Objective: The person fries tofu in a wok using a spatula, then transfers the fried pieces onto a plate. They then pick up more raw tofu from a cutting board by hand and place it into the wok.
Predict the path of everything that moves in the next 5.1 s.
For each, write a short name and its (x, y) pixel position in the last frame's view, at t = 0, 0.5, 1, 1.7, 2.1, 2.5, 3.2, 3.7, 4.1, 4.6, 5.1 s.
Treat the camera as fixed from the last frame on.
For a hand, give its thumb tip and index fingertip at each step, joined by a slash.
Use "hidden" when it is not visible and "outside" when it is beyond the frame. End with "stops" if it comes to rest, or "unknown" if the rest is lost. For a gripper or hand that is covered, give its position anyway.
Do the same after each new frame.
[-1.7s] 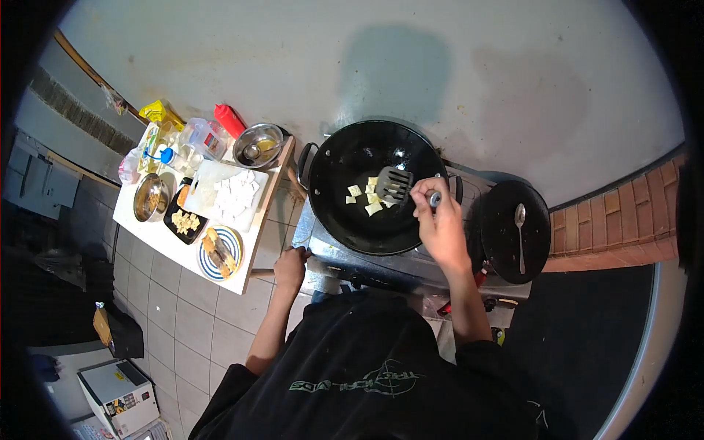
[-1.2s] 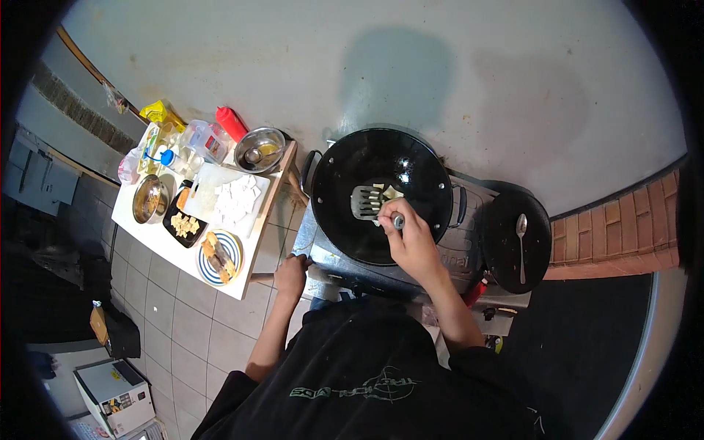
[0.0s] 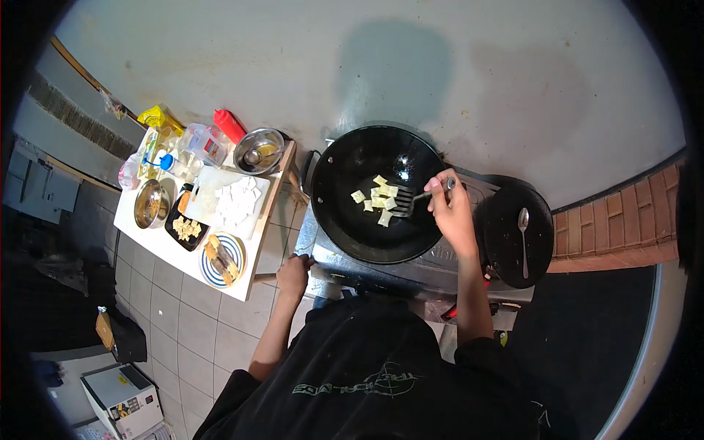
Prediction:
slotted metal spatula: (412, 200) (390, 203) (396, 205) (413, 210) (430, 213) (420, 202) (411, 195) (420, 209) (410, 210) (399, 207) (395, 202)
pale yellow tofu pieces: (381, 198) (361, 195) (371, 201) (372, 208) (372, 208) (377, 203) (377, 198) (370, 200) (376, 200) (371, 196) (366, 192)
right hand: (431, 178)/(435, 185) (419, 189)/(413, 207) (407, 234)/(409, 239) (423, 240)/(433, 243) (437, 176)/(446, 176) (431, 170)/(437, 175) (421, 198)/(426, 198) (427, 179)/(436, 181) (431, 186)/(435, 196) (426, 194)/(421, 207) (421, 185)/(415, 200)

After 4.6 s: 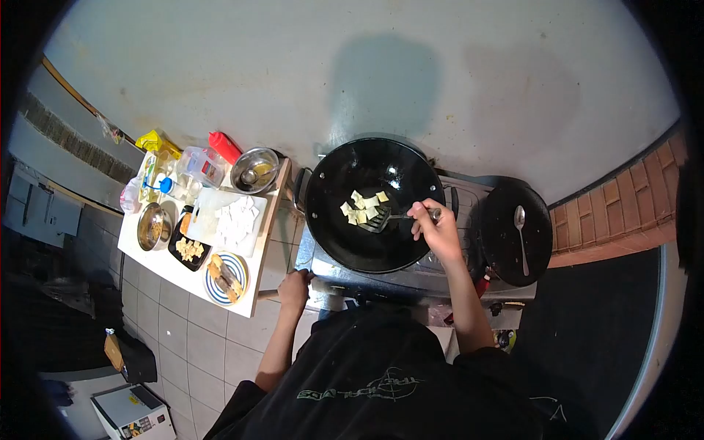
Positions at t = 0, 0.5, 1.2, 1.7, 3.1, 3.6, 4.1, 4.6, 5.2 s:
slotted metal spatula: (389, 217) (386, 212) (383, 209) (345, 213) (428, 214) (397, 208) (387, 211) (389, 220) (403, 187)
right hand: (416, 202)/(412, 214) (410, 193)/(406, 208) (386, 242)/(392, 243) (352, 264)/(358, 258) (416, 157)/(434, 178) (409, 174)/(414, 195) (400, 222)/(402, 228) (399, 246)/(402, 246) (414, 174)/(418, 176)

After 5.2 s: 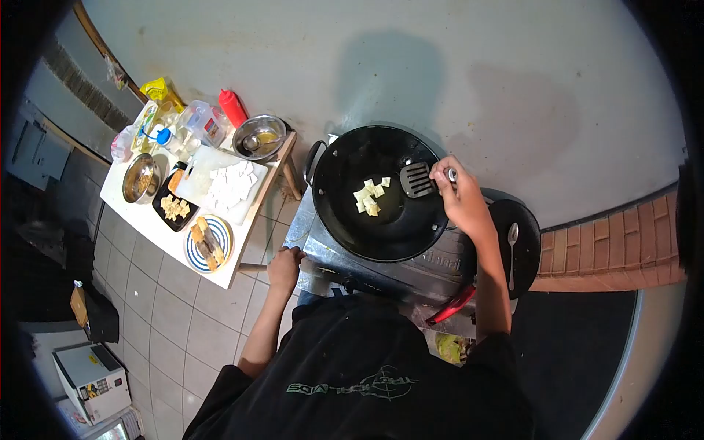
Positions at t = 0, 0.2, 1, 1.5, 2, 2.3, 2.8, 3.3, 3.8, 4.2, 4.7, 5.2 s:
slotted metal spatula: (425, 179) (421, 171) (392, 202) (396, 197) (405, 201) (406, 195) (379, 197) (428, 189) (423, 212) (411, 210) (405, 208) (400, 200)
pale yellow tofu pieces: (370, 196) (370, 196) (359, 195) (366, 186) (373, 197) (374, 198) (379, 202) (385, 194) (385, 194) (387, 192) (380, 187) (374, 180)
right hand: (438, 169)/(441, 172) (435, 154)/(436, 160) (429, 179)/(422, 197) (415, 204)/(411, 215) (408, 235)/(412, 235) (406, 239)/(410, 238) (377, 238)/(384, 237) (438, 207)/(442, 213) (430, 181)/(439, 184) (422, 185)/(429, 193) (425, 202)/(423, 209) (416, 204)/(410, 214)

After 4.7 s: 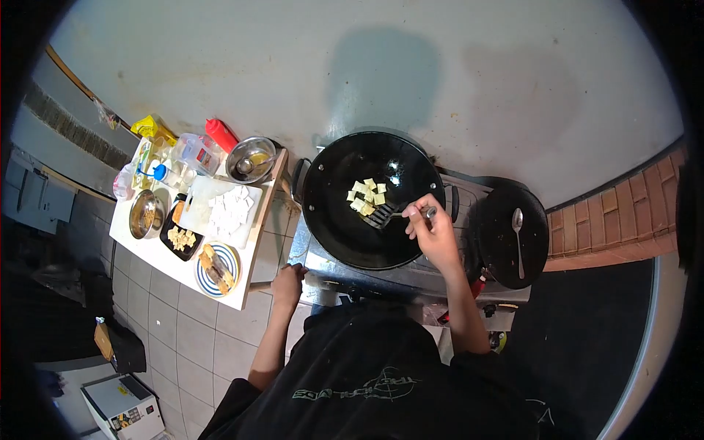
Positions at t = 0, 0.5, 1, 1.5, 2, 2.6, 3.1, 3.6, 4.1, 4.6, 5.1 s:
slotted metal spatula: (392, 214) (387, 207) (371, 211) (402, 205) (405, 228) (393, 226) (397, 215) (412, 198) (390, 206) (382, 212) (390, 207)
pale yellow tofu pieces: (366, 196) (359, 189) (353, 206) (357, 213) (362, 208) (362, 208) (364, 201) (364, 208) (357, 211) stops
right hand: (411, 206)/(411, 212) (402, 209)/(399, 220) (375, 253)/(382, 253) (408, 221)/(415, 225) (412, 202)/(421, 205) (401, 204)/(410, 207) (410, 204)/(416, 210) (421, 195)/(428, 199) (411, 191)/(412, 197) (393, 231)/(398, 229) (398, 223)/(405, 219)

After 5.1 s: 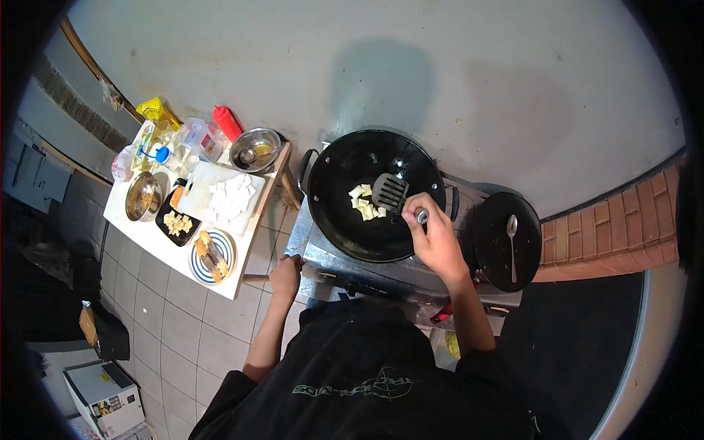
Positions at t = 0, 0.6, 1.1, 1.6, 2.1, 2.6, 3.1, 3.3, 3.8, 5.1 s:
slotted metal spatula: (398, 198) (389, 190) (388, 186) (380, 178) (401, 183) (418, 212) (397, 211) (393, 210) (388, 201) (420, 185)
pale yellow tofu pieces: (365, 202) (366, 196) (369, 195) (368, 197) (367, 198) (372, 199) (367, 197) (365, 193) (362, 186) (376, 196)
right hand: (405, 213)/(412, 210) (397, 182)/(405, 185) (399, 174)/(405, 179) (399, 169)/(402, 174) (412, 176)/(417, 179) (422, 175)/(432, 180) (419, 184)/(422, 193) (420, 189)/(419, 199) (419, 189)/(410, 206) (423, 199)/(427, 203)

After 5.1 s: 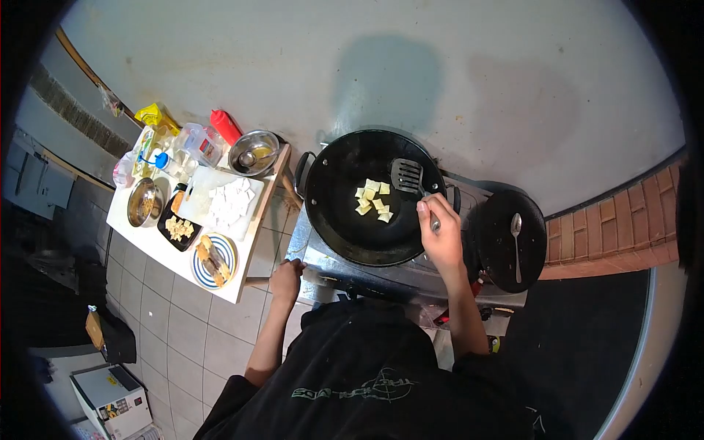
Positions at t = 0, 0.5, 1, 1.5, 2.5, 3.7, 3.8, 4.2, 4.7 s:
slotted metal spatula: (418, 187) (407, 192) (394, 191) (401, 194) (385, 199) (386, 197) (390, 198) (412, 201) (409, 203)
right hand: (422, 201)/(425, 206) (423, 193)/(420, 205) (422, 200)/(414, 213) (417, 198)/(414, 209) (408, 205)/(404, 218) (396, 222)/(399, 224) (401, 224)/(404, 225) (417, 225)/(421, 227) (416, 223)/(418, 228)

